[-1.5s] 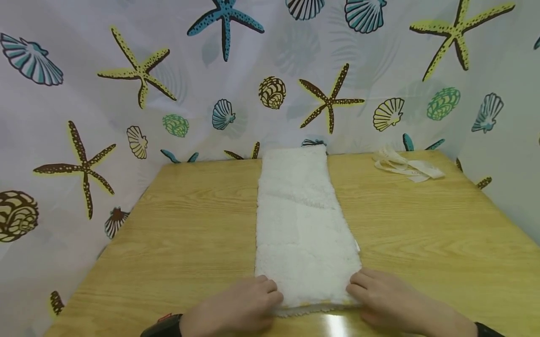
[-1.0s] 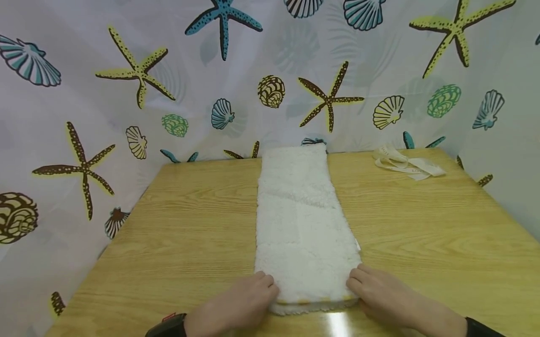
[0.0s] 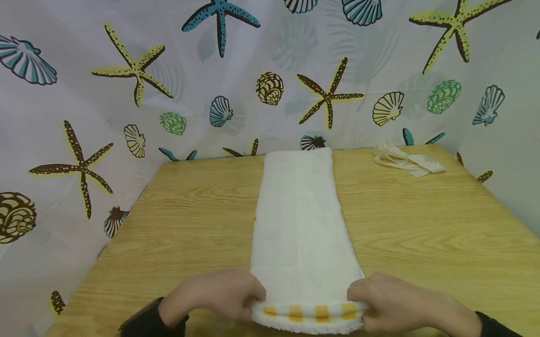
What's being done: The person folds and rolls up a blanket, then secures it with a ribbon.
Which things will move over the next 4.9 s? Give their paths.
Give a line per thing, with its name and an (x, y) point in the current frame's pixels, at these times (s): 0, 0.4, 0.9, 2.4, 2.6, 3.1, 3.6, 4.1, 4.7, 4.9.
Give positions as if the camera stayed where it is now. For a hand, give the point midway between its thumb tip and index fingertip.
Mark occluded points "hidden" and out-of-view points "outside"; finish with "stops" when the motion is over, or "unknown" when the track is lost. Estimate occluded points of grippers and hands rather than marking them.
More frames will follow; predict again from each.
white fluffy blanket: (300, 236) (303, 225) (305, 206) (300, 178) (300, 180) (299, 189) stops
left hand: (250, 299) (256, 260) (262, 189) (260, 137) (260, 141) (266, 159) (268, 206) (269, 217) stops
right hand: (366, 304) (355, 270) (351, 190) (331, 130) (327, 133) (323, 160) (337, 197) (330, 213) stops

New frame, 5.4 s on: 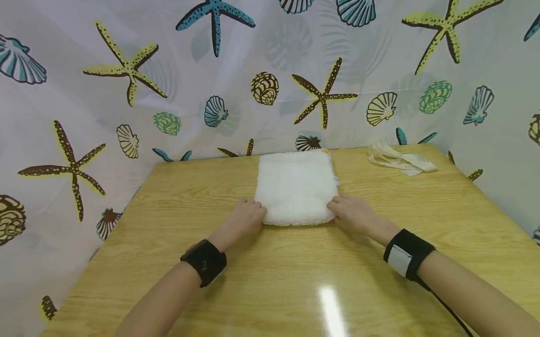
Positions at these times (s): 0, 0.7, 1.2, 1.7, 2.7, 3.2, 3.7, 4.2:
white fluffy blanket: (296, 188) (300, 197) (304, 205) (306, 204) (303, 198) stops
left hand: (261, 215) (258, 226) (262, 232) (264, 221) (260, 203) (264, 208) (274, 209) (276, 219)
right hand: (332, 211) (339, 222) (346, 229) (347, 223) (340, 199) (338, 203) (336, 205) (336, 216)

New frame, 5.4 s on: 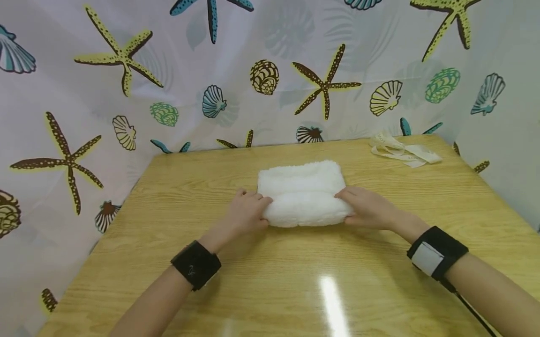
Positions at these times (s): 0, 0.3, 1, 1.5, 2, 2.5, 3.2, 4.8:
left hand: (270, 209) (268, 208) (266, 183) (265, 174) (265, 187) (266, 183) (286, 208) (283, 182)
right hand: (338, 206) (338, 204) (339, 183) (341, 170) (336, 177) (326, 178) (327, 182) (309, 195)

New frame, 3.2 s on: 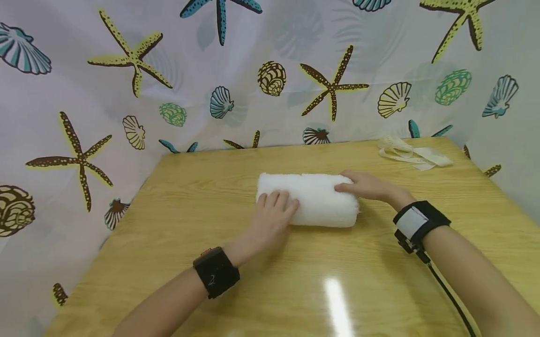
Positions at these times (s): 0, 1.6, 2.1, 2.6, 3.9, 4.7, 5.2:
white fluffy blanket: (308, 199) (303, 194) (308, 193) (317, 194) (323, 202) stops
cream ribbon: (413, 154) (413, 154) (413, 154) (413, 154) (413, 154) (398, 149) (401, 151)
left hand: (291, 209) (289, 183) (293, 188) (303, 184) (316, 200) (312, 224) (313, 224)
right hand: (333, 184) (315, 196) (319, 202) (338, 195) (342, 204) (404, 164) unknown

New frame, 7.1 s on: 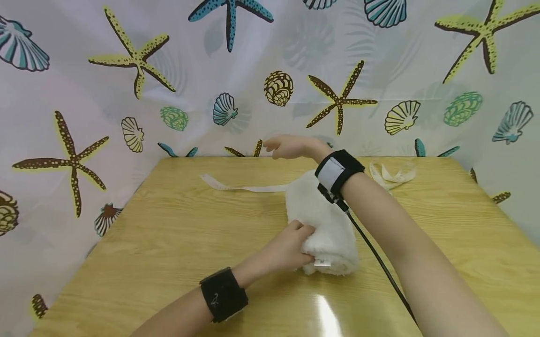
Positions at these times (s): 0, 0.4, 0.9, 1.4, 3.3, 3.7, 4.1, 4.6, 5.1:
white fluffy blanket: (321, 221) (322, 221) (322, 220) (318, 221) (319, 221) (319, 221) (319, 221) (321, 222) (325, 178)
cream ribbon: (379, 178) (379, 178) (379, 178) (368, 192) (359, 192) (361, 198) (428, 224) stops
left hand: (313, 241) (314, 241) (315, 240) (259, 191) (179, 196) (201, 184) (290, 207) (306, 218) (309, 178)
right hand: (269, 152) (318, 159) (335, 210) (339, 219) unknown

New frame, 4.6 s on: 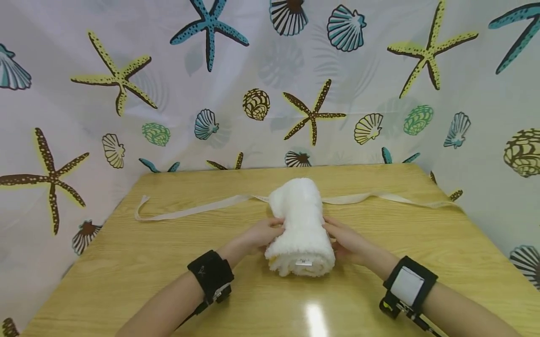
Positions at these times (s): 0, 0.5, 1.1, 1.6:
white fluffy blanket: (301, 227) (302, 184) (294, 187) (291, 199)
left hand: (286, 222) (287, 183) (282, 182) (279, 193)
right hand: (319, 218) (323, 179) (309, 179) (312, 191)

